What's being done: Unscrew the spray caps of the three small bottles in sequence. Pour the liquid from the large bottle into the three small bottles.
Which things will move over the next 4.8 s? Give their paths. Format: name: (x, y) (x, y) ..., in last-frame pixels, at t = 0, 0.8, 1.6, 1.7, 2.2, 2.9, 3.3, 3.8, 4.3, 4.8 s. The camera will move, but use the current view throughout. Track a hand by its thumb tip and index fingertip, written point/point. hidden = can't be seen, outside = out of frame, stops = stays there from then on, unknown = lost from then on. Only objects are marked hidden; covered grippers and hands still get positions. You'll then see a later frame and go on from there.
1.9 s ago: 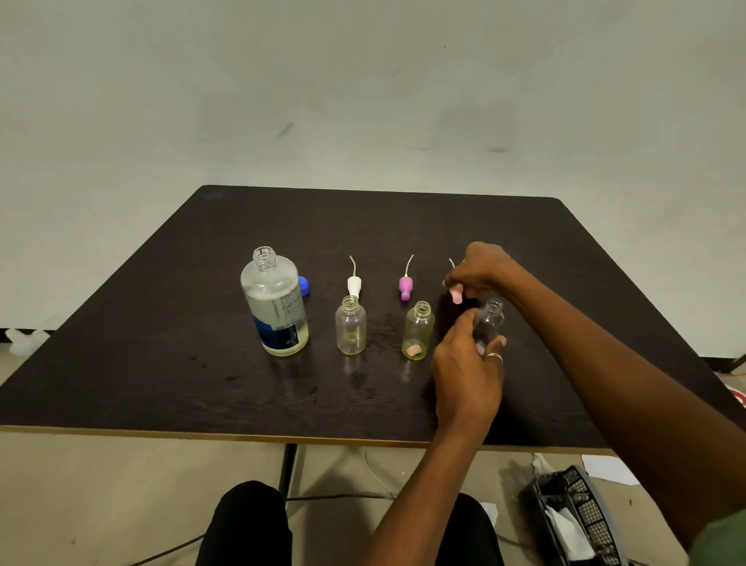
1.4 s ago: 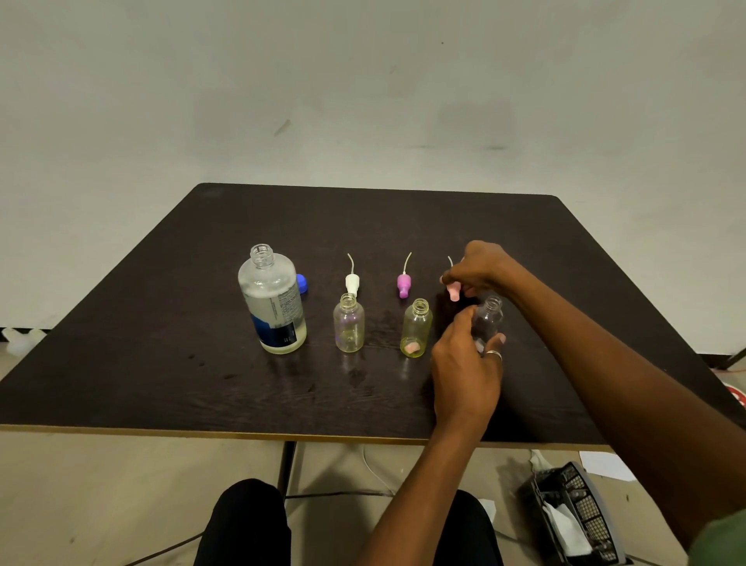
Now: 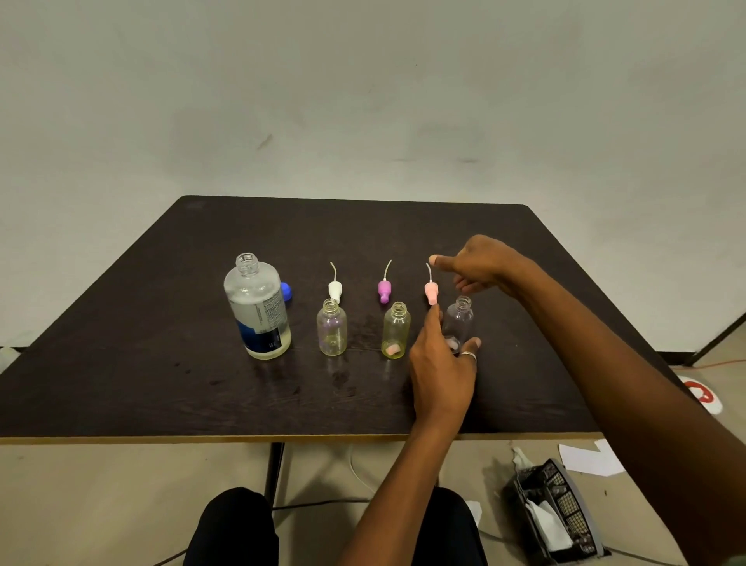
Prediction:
large clear bottle with blue label: (258, 308) (258, 308) (256, 282) (264, 253) (361, 237) (425, 291) (435, 339) (439, 342) (433, 343) (429, 343)
small clear bottle with purple tint: (331, 328) (331, 328) (331, 328) (331, 328) (331, 328) (322, 320) (333, 350) (347, 354) (350, 347) (344, 354)
left hand: (477, 339)/(437, 301) (334, 375)/(317, 357) (278, 368)/(259, 349) (280, 363)/(260, 342) (345, 346)/(307, 296) (341, 335)/(317, 287) (356, 373)/(327, 301) (376, 383)/(342, 307) (377, 379)/(345, 302) (372, 388)/(343, 311)
right hand: (430, 256)/(453, 276) (237, 320)/(275, 266) (222, 284)/(271, 246) (225, 254)/(274, 217) (325, 240)/(363, 182) (388, 298)/(419, 227) (395, 372)/(422, 277) (402, 386)/(430, 277) (394, 394)/(422, 285) (394, 397)/(419, 287)

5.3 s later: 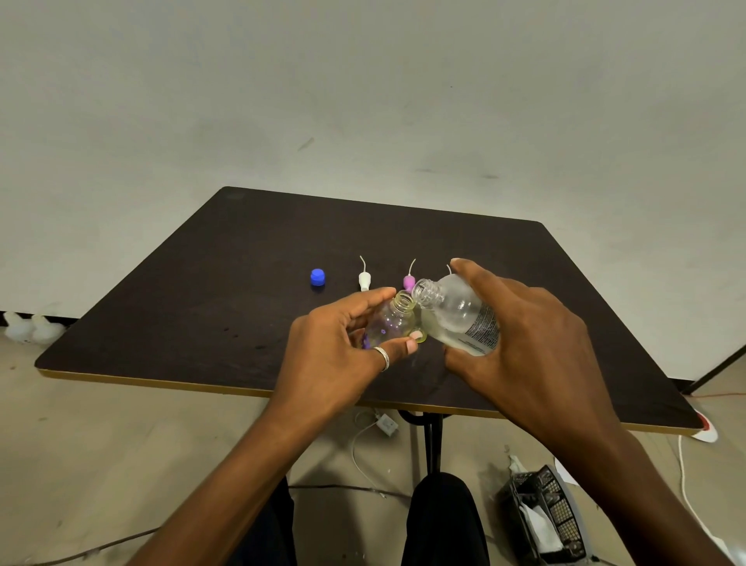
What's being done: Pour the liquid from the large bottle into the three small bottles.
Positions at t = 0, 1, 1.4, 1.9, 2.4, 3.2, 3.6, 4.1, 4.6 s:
large clear bottle with blue label: (463, 316) (462, 314) (460, 314) (460, 316) (460, 316) (456, 320) (448, 325) stops
small clear bottle with purple tint: (390, 321) (388, 325) (387, 326) (387, 327) (387, 327) (386, 334) (383, 339) (377, 346) (379, 345)
left hand: (414, 347)/(395, 285) (413, 348)/(392, 287) (414, 349)/(390, 292) (412, 352)/(389, 293) (411, 350)/(389, 294) (409, 355)/(388, 300) (406, 361)/(385, 308) (400, 366)/(378, 312) (401, 365)/(380, 310)
right hand: (436, 356)/(459, 268) (446, 353)/(463, 267) (449, 355)/(464, 270) (450, 357)/(462, 271) (450, 357)/(462, 271) (448, 358)/(456, 277) (442, 363)/(448, 282) stops

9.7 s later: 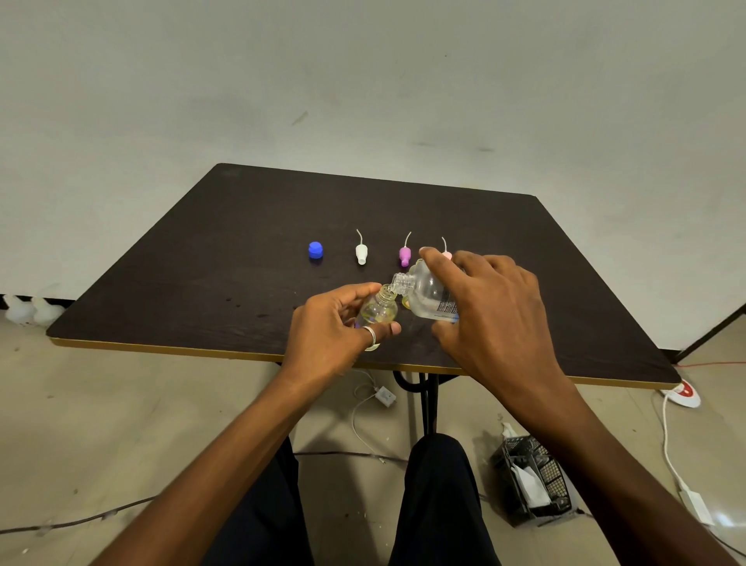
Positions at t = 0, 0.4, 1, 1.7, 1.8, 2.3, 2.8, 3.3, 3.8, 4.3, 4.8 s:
large clear bottle with blue label: (435, 293) (435, 293) (435, 294) (435, 294) (435, 294) (434, 293) (434, 292) (435, 293) (434, 293) (454, 286) (468, 279)
small clear bottle with purple tint: (378, 313) (377, 313) (376, 314) (378, 316) (378, 316) (380, 317) (382, 319) (382, 319) (380, 311) (343, 279) (330, 267)
left hand: (399, 329)/(380, 282) (398, 328)/(379, 283) (397, 329)/(379, 284) (399, 331)/(380, 285) (400, 330)/(381, 285) (401, 331)/(384, 286) (403, 333)/(387, 291) (403, 330)/(385, 289) (400, 325)/(382, 283) (361, 286)/(344, 257) (346, 274)/(326, 250)
right hand: (431, 324)/(435, 248) (432, 326)/(434, 251) (430, 325)/(434, 249) (430, 324)/(433, 248) (432, 324)/(433, 249) (433, 326)/(435, 250) (434, 326)/(436, 252) (426, 324)/(433, 248) (416, 319)/(431, 246) (432, 285)/(462, 232) (447, 278)/(477, 228)

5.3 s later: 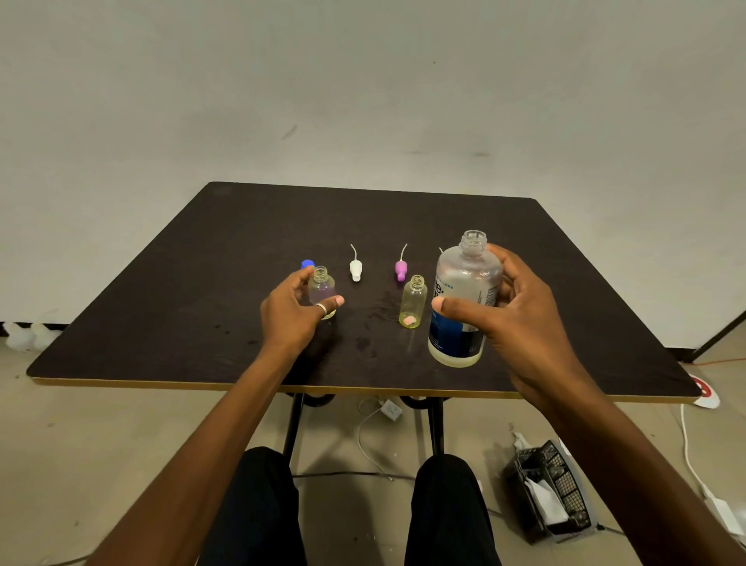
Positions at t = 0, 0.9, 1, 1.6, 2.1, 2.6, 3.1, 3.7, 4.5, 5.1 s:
large clear bottle with blue label: (464, 301) (480, 290) (479, 291) (450, 309) (441, 315) (432, 309) stops
small yellowish clear bottle: (411, 302) (413, 296) (404, 297) (339, 335) (348, 319) (359, 322) (365, 326) (367, 328) (365, 334) (365, 336)
left hand: (342, 299)/(309, 266) (423, 306)/(408, 280) (419, 305)/(402, 279) (365, 344)/(345, 306) (376, 332)/(355, 285) (385, 338)/(362, 288) (389, 343)/(369, 291) (389, 344)/(372, 293) (390, 349)/(377, 302) (391, 352)/(375, 304)
right hand: (439, 303)/(471, 245) (455, 293)/(491, 230) (454, 295)/(486, 231) (423, 321)/(450, 249) (414, 338)/(434, 260) (410, 343)/(429, 256) (416, 345)/(432, 256) (422, 345)/(432, 258) (433, 344)/(430, 262) (434, 343)/(429, 265)

